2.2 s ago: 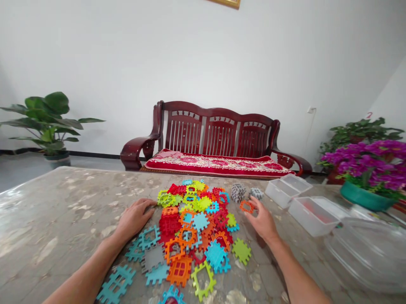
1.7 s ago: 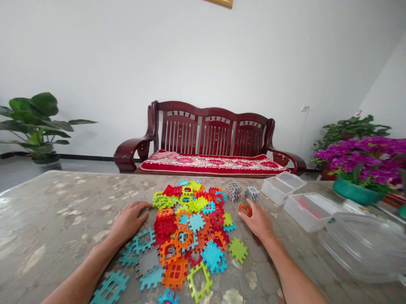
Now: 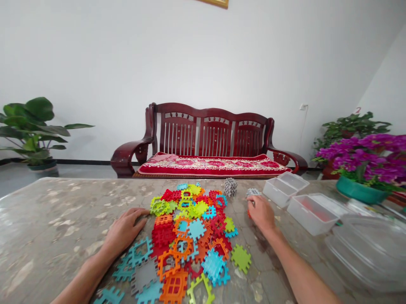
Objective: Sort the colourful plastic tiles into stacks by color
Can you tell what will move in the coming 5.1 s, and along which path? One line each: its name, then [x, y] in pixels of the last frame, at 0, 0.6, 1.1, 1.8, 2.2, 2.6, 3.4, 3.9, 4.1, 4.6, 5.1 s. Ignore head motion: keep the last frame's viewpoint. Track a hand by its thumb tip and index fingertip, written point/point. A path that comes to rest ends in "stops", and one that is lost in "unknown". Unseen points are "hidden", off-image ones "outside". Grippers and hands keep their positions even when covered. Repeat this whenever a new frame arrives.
orange frame tile: [251, 211] [251, 211] [251, 211] [253, 205] [255, 205] [249, 207] [248, 203] [248, 203] [248, 203] [248, 203] [241, 202]
short stack of grey tiles: [253, 195] [252, 196] [246, 189] stops
orange tile with arched opening: [219, 249] [219, 249] [219, 249] [219, 249] [219, 249] [219, 249] [224, 240] [244, 214] [244, 214] [239, 214] [237, 214]
right hand: [251, 201]/[247, 201] [254, 201]/[258, 191] [250, 196]/[252, 188] [252, 204]/[249, 202] [256, 206]/[257, 203] [245, 209]/[243, 206] [226, 235]/[222, 230] [254, 218]/[246, 210] [247, 219]/[243, 207] [241, 218]/[235, 210] [242, 207]/[238, 203]

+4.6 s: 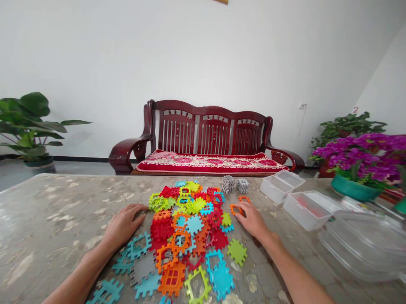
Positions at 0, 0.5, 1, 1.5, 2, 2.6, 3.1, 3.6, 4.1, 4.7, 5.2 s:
orange frame tile: [244, 199] [239, 199] [234, 199] stops
orange tile with arched opening: [237, 210] [234, 210] [237, 210] [250, 201] stops
small solid lime tile: [226, 219] [226, 219] [233, 221] [250, 209] [239, 217] stops
small orange cutout tile: hidden hidden hidden hidden hidden hidden hidden [216, 190] [217, 201] [217, 200] [252, 196]
right hand: [238, 214]/[233, 206] [240, 204]/[236, 200] [238, 214]/[239, 210] [253, 206]/[252, 204] [246, 206]/[243, 204] [216, 204]/[212, 199] [215, 192]/[211, 191] [217, 193]/[214, 192] [228, 208]/[219, 201] [215, 205]/[217, 200] [249, 197]/[254, 196]

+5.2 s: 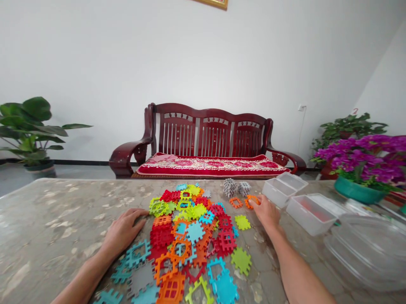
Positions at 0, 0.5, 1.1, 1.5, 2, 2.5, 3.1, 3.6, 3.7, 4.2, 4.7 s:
solid light blue tile: [195, 232] [195, 232] [195, 232] [195, 232] [189, 228] [201, 223] [201, 225] hidden hidden hidden hidden
solid orange tile: hidden hidden hidden hidden [195, 233] [211, 223] [212, 222] [237, 202] stops
right hand: [251, 200]/[256, 199] [250, 205]/[253, 200] [232, 207]/[228, 203] [211, 240]/[202, 233] [208, 229]/[204, 230] [217, 217]/[215, 212] [218, 226]/[207, 214] [244, 198]/[241, 195] [245, 198]/[242, 195] [234, 203]/[236, 200] [237, 205]/[237, 199]

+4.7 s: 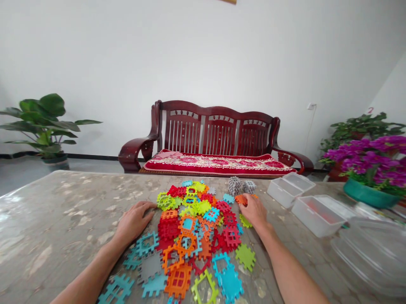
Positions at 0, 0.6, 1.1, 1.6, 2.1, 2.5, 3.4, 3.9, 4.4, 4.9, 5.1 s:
orange window tile: hidden hidden hidden hidden hidden [207, 222] [215, 208] [214, 207] [233, 194] [246, 197] [243, 199]
right hand: [242, 203]/[242, 197] [253, 202]/[258, 194] [252, 203]/[256, 194] [251, 201]/[251, 192] [222, 211]/[214, 200] [223, 228]/[202, 221] [225, 205]/[220, 198] [214, 213]/[212, 204] [234, 197]/[236, 191] [246, 200]/[249, 194] [244, 203]/[247, 194]

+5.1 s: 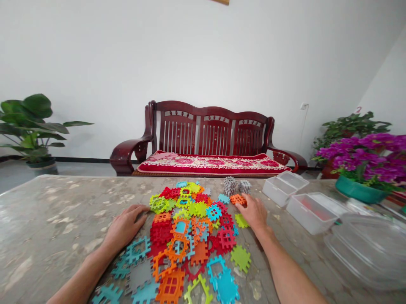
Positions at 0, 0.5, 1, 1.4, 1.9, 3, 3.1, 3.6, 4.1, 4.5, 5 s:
blue window tile: [214, 213] [214, 213] [204, 220] [203, 222] [203, 207] stops
orange tile with round opening: hidden hidden hidden hidden [206, 228] [221, 209] [221, 208] [245, 195] [248, 199] stops
right hand: [239, 203]/[242, 194] [229, 203]/[226, 200] [216, 214]/[207, 213] [212, 219]/[203, 214] [219, 222]/[207, 216] [221, 209]/[222, 199] [221, 212]/[221, 199] [243, 198]/[245, 188] [249, 202]/[254, 191] [249, 202]/[256, 194] [217, 212]/[211, 206]

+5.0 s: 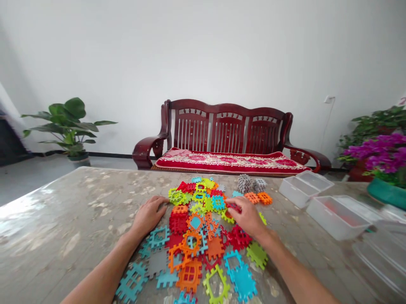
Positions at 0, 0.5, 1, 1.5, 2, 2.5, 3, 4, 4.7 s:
orange square frame tile: [195, 222] [195, 222] [196, 224] [212, 212] [237, 203] [237, 214] [238, 214] [265, 196] [266, 197]
right hand: [232, 208]/[227, 202] [203, 228]/[193, 209] [206, 228]/[188, 214] [220, 210]/[212, 209] [243, 210]/[233, 198] [252, 195]/[249, 188] [236, 217]/[240, 207] [263, 198]/[270, 189] [247, 198]/[244, 189]

